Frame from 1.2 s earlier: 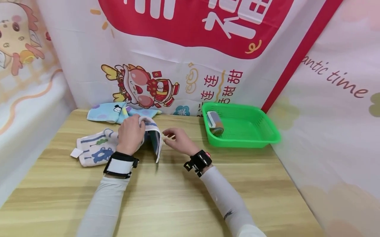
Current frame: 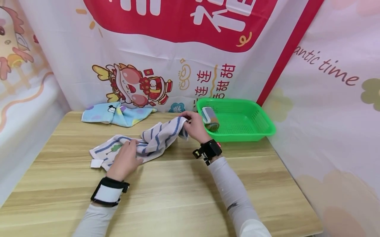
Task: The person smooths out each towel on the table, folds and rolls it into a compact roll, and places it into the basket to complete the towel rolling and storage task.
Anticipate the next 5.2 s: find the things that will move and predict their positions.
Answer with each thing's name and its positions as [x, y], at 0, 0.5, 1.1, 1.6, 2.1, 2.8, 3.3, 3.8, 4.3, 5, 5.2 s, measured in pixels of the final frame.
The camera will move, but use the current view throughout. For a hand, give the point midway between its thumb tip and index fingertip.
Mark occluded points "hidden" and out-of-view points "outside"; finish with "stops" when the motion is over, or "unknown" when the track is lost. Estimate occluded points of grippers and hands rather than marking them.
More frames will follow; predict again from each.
white and blue striped towel: [145, 142] [143, 143] [149, 143] [152, 154] [152, 165] [154, 167] [161, 171] [164, 169] [166, 170] [161, 168] [160, 168]
left hand: [138, 150] [124, 165] [113, 153] [116, 159] [111, 165] [110, 166] [113, 169] [96, 164] [111, 160] [101, 162] [94, 173]
right hand: [178, 118] [185, 113] [192, 128] [193, 165] [189, 183] [192, 155] [202, 164] [204, 160] stops

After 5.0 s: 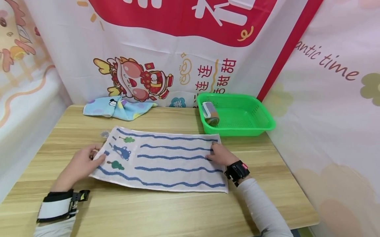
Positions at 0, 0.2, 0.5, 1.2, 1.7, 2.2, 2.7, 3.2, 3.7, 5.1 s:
white and blue striped towel: [162, 161] [160, 162] [160, 162] [161, 164] [160, 169] [161, 171] [162, 169] [163, 159] [163, 149] [162, 158]
left hand: [103, 155] [96, 166] [100, 147] [118, 134] [117, 137] [120, 138] [117, 134] [115, 126] [111, 119] [102, 169]
right hand: [206, 154] [205, 154] [205, 152] [198, 141] [199, 143] [204, 150] [206, 145] [210, 129] [211, 120] [219, 161]

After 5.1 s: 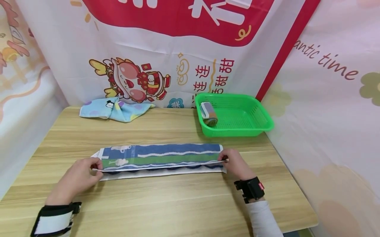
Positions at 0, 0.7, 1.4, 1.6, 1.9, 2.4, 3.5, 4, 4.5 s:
white and blue striped towel: [159, 160] [160, 162] [160, 162] [160, 162] [162, 160] [172, 157] [185, 152] [185, 153] [194, 154]
left hand: [99, 172] [99, 179] [119, 156] [118, 158] [121, 157] [131, 153] [142, 148] [144, 148] [152, 150]
right hand: [217, 162] [217, 171] [204, 156] [202, 159] [206, 161] [217, 156] [235, 149] [234, 154] [243, 147]

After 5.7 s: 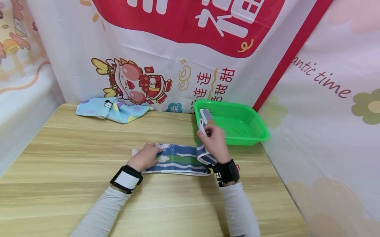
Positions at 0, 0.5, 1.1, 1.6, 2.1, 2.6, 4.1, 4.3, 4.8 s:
white and blue striped towel: [184, 159] [173, 159] [176, 156] [171, 156] [169, 157] [170, 157] [164, 150] [164, 149] [163, 146]
left hand: [158, 155] [157, 149] [157, 147] [151, 144] [142, 153] [152, 148] [160, 168] [162, 171] [163, 168]
right hand: [196, 133] [165, 139] [153, 148] [178, 148] [182, 157] [181, 158] [170, 178] [169, 175] [166, 169]

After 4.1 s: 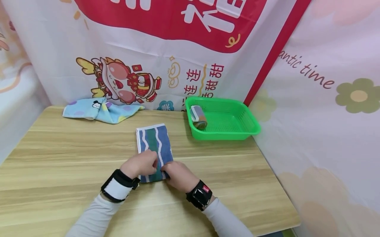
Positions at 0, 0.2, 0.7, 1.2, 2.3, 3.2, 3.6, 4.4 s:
white and blue striped towel: [155, 149] [154, 148] [154, 145] [153, 144] [157, 147] [157, 143] [156, 141] [156, 137]
left hand: [151, 167] [153, 170] [154, 167] [151, 161] [156, 154] [155, 148] [154, 143] [153, 138]
right hand: [162, 176] [161, 173] [158, 168] [158, 158] [159, 155] [158, 147] [160, 146] [158, 141]

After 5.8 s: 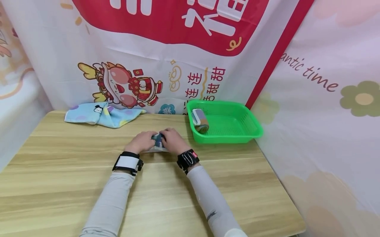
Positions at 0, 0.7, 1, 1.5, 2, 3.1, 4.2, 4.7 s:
white and blue striped towel: [158, 141] [152, 147] [164, 137] [213, 108] [219, 112] [209, 119] stops
left hand: [154, 137] [145, 134] [131, 127] [132, 131] [133, 132] [136, 135] [116, 125] [115, 115]
right hand: [157, 135] [156, 150] [166, 138] [211, 110] [218, 113] [205, 113] [184, 146] [181, 150]

